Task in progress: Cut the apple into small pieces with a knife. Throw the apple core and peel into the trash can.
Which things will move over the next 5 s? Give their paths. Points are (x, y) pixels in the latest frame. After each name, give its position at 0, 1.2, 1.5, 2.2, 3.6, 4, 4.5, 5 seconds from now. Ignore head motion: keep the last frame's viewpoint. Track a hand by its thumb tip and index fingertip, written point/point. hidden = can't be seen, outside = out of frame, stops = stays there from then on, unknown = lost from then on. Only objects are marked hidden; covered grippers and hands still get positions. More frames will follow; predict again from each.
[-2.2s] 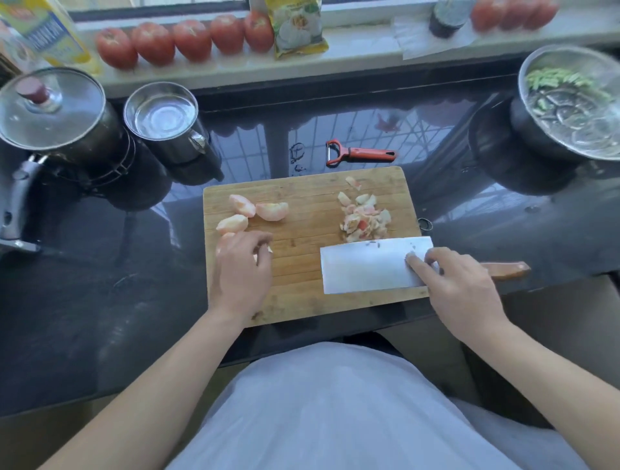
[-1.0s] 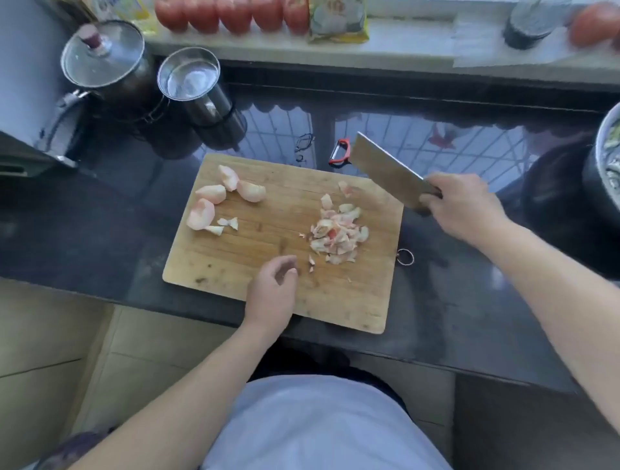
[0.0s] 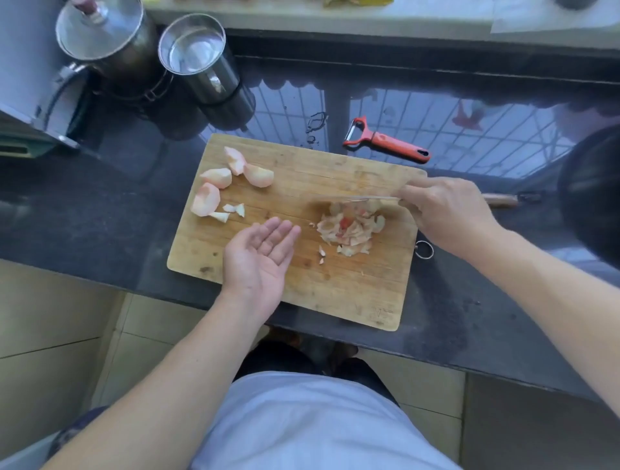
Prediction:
cleaver with wooden handle: (383, 204) (429, 219) (398, 234) (364, 251) outside outside (46, 463) (42, 449)
pile of apple peel and core scraps: (349, 228) (349, 226) (355, 221) (358, 218) outside outside (50, 467) outside
left hand: (261, 230)/(281, 223) (321, 236)/(302, 214) (347, 220)/(323, 199) (364, 220)/(353, 208) outside outside (50, 460)/(54, 460) outside
right hand: (411, 203)/(406, 203) (446, 234)/(442, 197) (406, 248)/(406, 211) (367, 281)/(372, 240) outside outside (49, 461)/(45, 459) (52, 441)/(42, 446)

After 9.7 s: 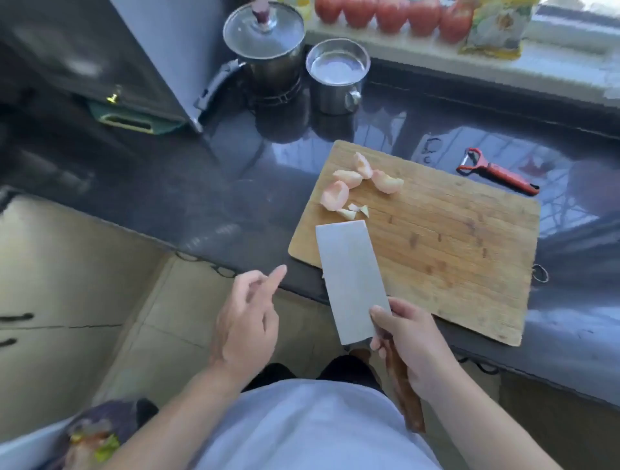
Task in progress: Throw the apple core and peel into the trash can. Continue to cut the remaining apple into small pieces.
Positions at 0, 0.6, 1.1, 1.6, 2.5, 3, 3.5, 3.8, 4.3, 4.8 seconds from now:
cleaver with wooden handle: (356, 296) (62, 435) (81, 460) (87, 446) (201, 296) (494, 292) (505, 250) (485, 237) (489, 220) (457, 238)
small apple sliver: (347, 213) (347, 213) (347, 213) (347, 213) (347, 213) (347, 213) (347, 213) (347, 213) (347, 213) (416, 246)
left hand: (262, 301)/(283, 269) outside/(54, 444) outside outside (141, 339)/(146, 334) (338, 279)/(346, 278) (345, 209)/(355, 207) (344, 217)/(349, 216) (406, 220)/(403, 227) (401, 246)/(405, 246)
right hand: (374, 310)/(364, 306) (79, 426)/(75, 430) (93, 447)/(88, 451) (95, 441)/(96, 444) (220, 317)/(211, 317) (501, 320)/(489, 305) (514, 276)/(506, 260) (492, 264)/(484, 248) (499, 241)/(492, 237) (474, 254)/(465, 249)

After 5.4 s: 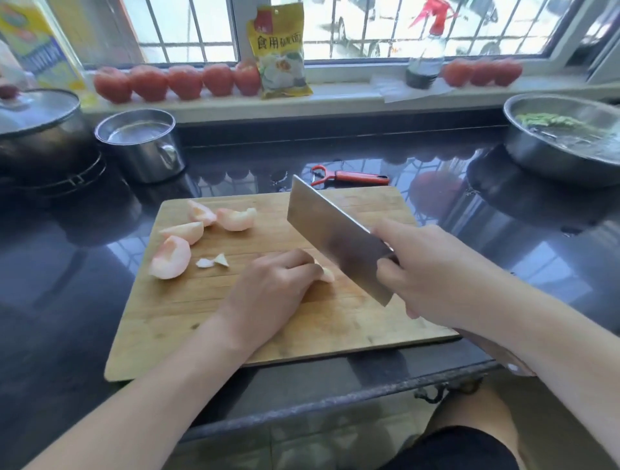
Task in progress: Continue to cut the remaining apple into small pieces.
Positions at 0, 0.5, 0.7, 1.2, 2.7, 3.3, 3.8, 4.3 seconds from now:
cleaver with wooden handle: (356, 250) (345, 260) (352, 266) (350, 258) (345, 255) (346, 264) (336, 262) (329, 276)
small apple sliver: (325, 274) (326, 277) (326, 276) (326, 273) (324, 275) (326, 278) (324, 274) (336, 266)
tiny apple bits: (213, 262) (213, 262) (213, 262) (213, 262) (213, 262) (213, 262) (213, 262) (249, 264)
left hand: (309, 274)/(319, 277) (303, 274)/(315, 278) (302, 274)/(316, 277) (296, 269)/(310, 282) (304, 275)/(314, 278) (303, 272)/(310, 283) (310, 267)/(312, 281) (228, 258)/(236, 251)
right hand: (391, 256)/(388, 261) (379, 264)/(387, 267) (390, 265)/(398, 267) (385, 260)/(396, 259) (375, 265)/(386, 265) (382, 276)/(395, 277) (362, 270)/(369, 273) (364, 283)/(369, 291)

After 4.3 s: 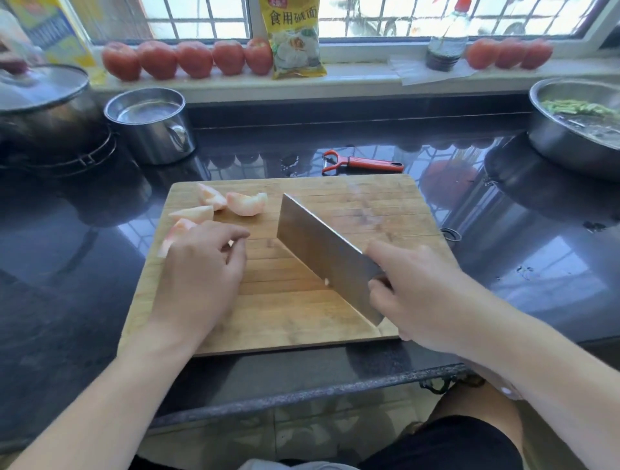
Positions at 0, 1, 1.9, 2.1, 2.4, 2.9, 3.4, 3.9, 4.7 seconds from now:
cleaver with wooden handle: (341, 266) (405, 212) (379, 235) (400, 215) (423, 198) (402, 227) (400, 254) (399, 254) (372, 165)
peeled apple wedge: (246, 204) (246, 204) (246, 204) (246, 204) (246, 204) (246, 204) (246, 204) (246, 204) (261, 205)
small apple sliver: (350, 252) (378, 230) stops
tiny apple bits: (261, 249) (329, 256) hidden hidden hidden hidden hidden hidden (371, 218)
left hand: (238, 243)/(247, 237) (324, 247)/(330, 246) (207, 224)/(223, 219) (299, 242)/(316, 220) (355, 259)/(385, 195) (262, 179)/(280, 165) (383, 231)/(411, 235) (371, 217)/(401, 214) (275, 202)/(267, 206)
right hand: (377, 273)/(382, 282) (434, 230)/(419, 229) (408, 244)/(395, 248) (430, 226)/(412, 225) (449, 216)/(430, 210) (452, 240)/(431, 235) (450, 253)/(431, 257) (464, 264)/(437, 258) (398, 187)/(379, 180)

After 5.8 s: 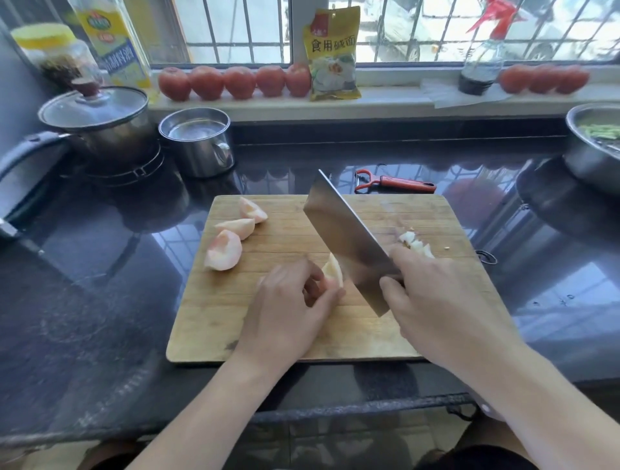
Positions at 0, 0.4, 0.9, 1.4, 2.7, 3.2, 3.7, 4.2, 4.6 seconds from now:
cleaver with wooden handle: (360, 252) (357, 257) (361, 270) (365, 251) (445, 246) (433, 255) (416, 256) (413, 253) (403, 258)
peeled apple wedge: (331, 273) (332, 278) (329, 279) (303, 272) (294, 267) stops
cut apple chunk: hidden hidden hidden (332, 266) (365, 267) (373, 273) (376, 271) (380, 279) (381, 281)
left hand: (341, 286)/(324, 288) (322, 281)/(322, 280) (323, 276)/(315, 284) (301, 267)/(295, 274) (368, 252)/(366, 258) (384, 274)/(375, 261) (375, 280)/(369, 282) (365, 283)/(362, 291) (365, 285)/(367, 291)
right hand: (390, 268)/(398, 282) (391, 276)/(409, 290) (398, 284)/(407, 295) (392, 271)/(381, 287) (468, 270)/(461, 279) (460, 279)/(471, 296) (448, 277)/(465, 295) (446, 274)/(471, 294) (436, 275)/(463, 296)

